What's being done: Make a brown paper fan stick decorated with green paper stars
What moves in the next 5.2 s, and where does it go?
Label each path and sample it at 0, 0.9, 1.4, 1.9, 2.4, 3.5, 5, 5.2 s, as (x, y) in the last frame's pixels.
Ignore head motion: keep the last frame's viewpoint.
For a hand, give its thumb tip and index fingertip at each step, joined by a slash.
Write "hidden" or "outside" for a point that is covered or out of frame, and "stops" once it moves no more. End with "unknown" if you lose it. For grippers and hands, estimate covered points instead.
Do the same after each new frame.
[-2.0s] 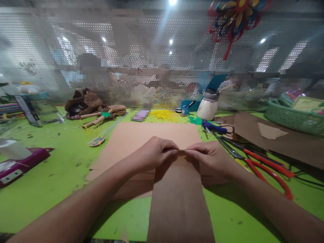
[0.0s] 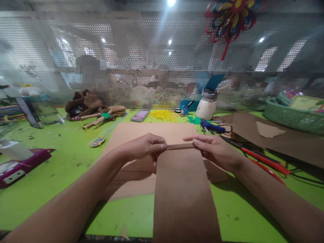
long brown paper strip with pleated end: (184, 193) (189, 194) (168, 199) (180, 196) (181, 198) (180, 196) (189, 196) (191, 196)
left hand: (171, 148)/(162, 155) (174, 139)/(175, 147) (175, 153)/(173, 156) (176, 147)/(174, 152) (179, 153)/(176, 160) (180, 155)/(178, 156) (174, 156)/(170, 163) (174, 156)/(169, 165)
right hand: (194, 140)/(184, 141) (185, 155)/(183, 164) (185, 154)/(181, 154) (187, 151)/(181, 150) (188, 154)/(180, 154) (189, 150)/(186, 156) (189, 152)/(189, 158) (190, 153)/(189, 158)

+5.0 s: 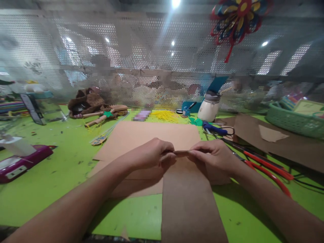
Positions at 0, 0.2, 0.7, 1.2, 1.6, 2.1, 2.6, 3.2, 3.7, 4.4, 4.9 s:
long brown paper strip with pleated end: (190, 198) (192, 198) (196, 200) (191, 200) (190, 199) (185, 202) (185, 198) (201, 197) (185, 200) (182, 195) (180, 200)
left hand: (176, 157)/(171, 163) (176, 157)/(170, 166) (180, 159)/(169, 168) (177, 159)/(168, 167) (178, 158)/(175, 163) (179, 158)/(174, 163) (173, 152)/(165, 157) (192, 172)/(192, 180) (182, 148)/(185, 154) (174, 149)/(174, 146) (179, 149)/(172, 162)
right hand: (191, 153)/(190, 159) (192, 154)/(191, 159) (193, 154)/(196, 161) (189, 158)/(187, 165) (188, 156)/(188, 163) (187, 157)/(191, 165) (194, 148)/(197, 157) (198, 164)/(193, 167) (187, 156)/(187, 165) (191, 149)/(187, 145) (188, 154)/(182, 155)

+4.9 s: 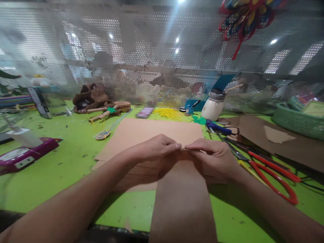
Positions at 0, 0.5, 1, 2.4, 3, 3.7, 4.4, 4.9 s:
long brown paper strip with pleated end: (182, 196) (182, 197) (179, 195) (181, 194) (181, 197) (185, 198) (192, 200) (194, 202)
left hand: (183, 146)/(175, 158) (183, 153)/(178, 159) (181, 151)/(181, 155) (182, 150)/(184, 152) (182, 151)/(186, 153) (184, 150)/(184, 154) (176, 154)/(175, 157) (177, 155)/(174, 159)
right hand: (192, 152)/(186, 152) (192, 154)/(185, 152) (191, 154)/(190, 157) (192, 149)/(192, 156) (192, 151)/(192, 158) (189, 150)/(189, 156) (191, 151)/(196, 159) (189, 153)/(194, 160)

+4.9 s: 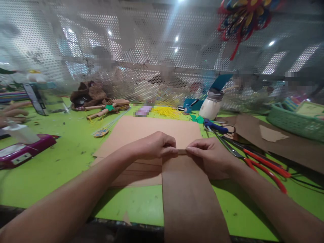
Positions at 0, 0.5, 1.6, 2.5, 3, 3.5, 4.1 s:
long brown paper strip with pleated end: (190, 196) (191, 198) (191, 190) (180, 195) (175, 193) (178, 195) (181, 194)
left hand: (175, 152)/(172, 156) (171, 155)/(168, 158) (176, 149)/(172, 154) (180, 136)/(180, 144) (175, 144)/(173, 144) (179, 142)/(177, 150) (183, 148)/(174, 156)
right hand: (187, 150)/(191, 157) (187, 151)/(191, 158) (207, 132)/(195, 133) (186, 150)/(187, 155) (186, 148)/(185, 143) (188, 150)/(184, 148) (189, 151)/(184, 148)

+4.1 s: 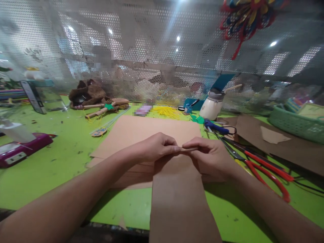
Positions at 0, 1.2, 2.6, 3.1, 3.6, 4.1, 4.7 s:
long brown paper strip with pleated end: (180, 197) (177, 189) (175, 193) (176, 192) (179, 193) (181, 195) (177, 196)
left hand: (183, 150)/(174, 157) (177, 147)/(179, 149) (179, 149)/(182, 150) (177, 150)/(178, 151) (173, 149)/(172, 154) (175, 150)/(174, 155) (179, 152)/(176, 156)
right hand: (189, 153)/(184, 149) (192, 150)/(189, 152) (189, 150)/(187, 152) (190, 150)/(185, 153) (191, 150)/(188, 153) (189, 150)/(186, 154) (184, 153)/(185, 160)

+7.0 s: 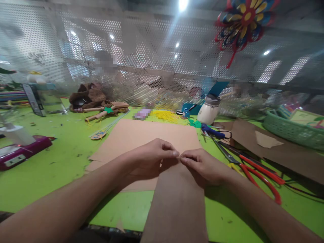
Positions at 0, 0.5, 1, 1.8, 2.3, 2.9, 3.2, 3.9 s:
long brown paper strip with pleated end: (179, 200) (175, 195) (174, 197) (181, 198) (179, 196) (179, 194) (176, 192) (176, 191)
left hand: (180, 152)/(180, 158) (171, 150)/(172, 149) (177, 148)/(174, 157) (179, 156)/(174, 163) (176, 155)/(172, 161) (175, 154)/(179, 157) (173, 152)/(179, 154) (175, 153)/(182, 154)
right hand: (180, 160)/(183, 169) (185, 152)/(183, 149) (186, 156)/(178, 155) (186, 156)/(178, 156) (189, 155)/(181, 151) (188, 153)/(186, 158) (189, 154)/(183, 153) (189, 153)/(186, 155)

